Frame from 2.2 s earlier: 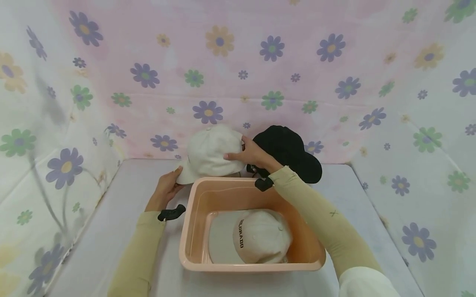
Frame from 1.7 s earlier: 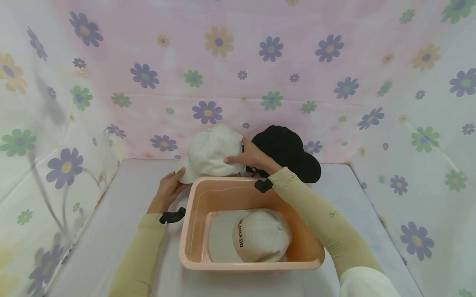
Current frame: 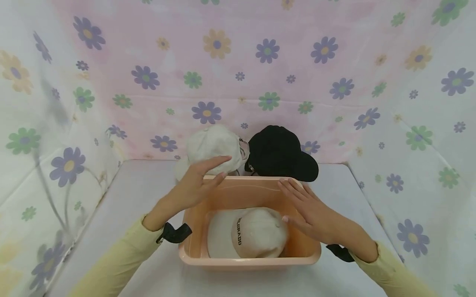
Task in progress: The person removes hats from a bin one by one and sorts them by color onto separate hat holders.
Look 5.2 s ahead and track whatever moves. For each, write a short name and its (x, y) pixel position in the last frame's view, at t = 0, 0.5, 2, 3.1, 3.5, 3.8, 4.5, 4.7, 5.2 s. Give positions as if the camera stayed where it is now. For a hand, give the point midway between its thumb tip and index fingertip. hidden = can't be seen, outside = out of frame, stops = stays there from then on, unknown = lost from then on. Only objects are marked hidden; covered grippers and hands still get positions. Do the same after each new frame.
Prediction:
beige baseball cap with dark lettering: (251, 233) (251, 233) (255, 245) (256, 241) (256, 238) (256, 236) (255, 228) (255, 224) (253, 211)
left hand: (224, 167) (259, 189) (277, 230) (271, 226) (269, 222) (268, 220) (262, 209) (261, 203) (253, 182)
right hand: (275, 201) (286, 216) stops

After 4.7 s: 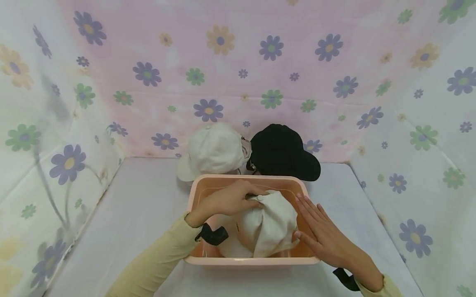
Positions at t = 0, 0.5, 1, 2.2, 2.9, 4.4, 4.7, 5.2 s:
beige baseball cap with dark lettering: (258, 224) (257, 210) (246, 162) (213, 142) (216, 148) (211, 150) stops
left hand: (263, 202) (256, 181) (241, 129) (206, 107) (211, 127) (165, 161) (170, 173) (170, 169)
right hand: (291, 216) (291, 215) (290, 215) (290, 214) (290, 214) (267, 174) (248, 136) (232, 129)

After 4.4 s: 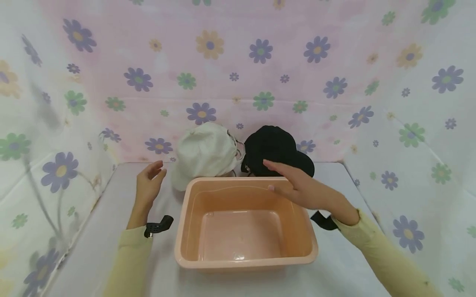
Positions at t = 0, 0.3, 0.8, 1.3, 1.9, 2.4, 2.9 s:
beige baseball cap with dark lettering: (205, 153) (205, 153) (202, 152) (201, 148) (202, 144) (204, 151) (204, 153)
left hand: (159, 165) (164, 177) (164, 173) (163, 159) (166, 153) (171, 164) (171, 166)
right hand: (260, 175) (241, 138) (225, 132) (222, 132) (219, 129) (219, 142) (222, 149)

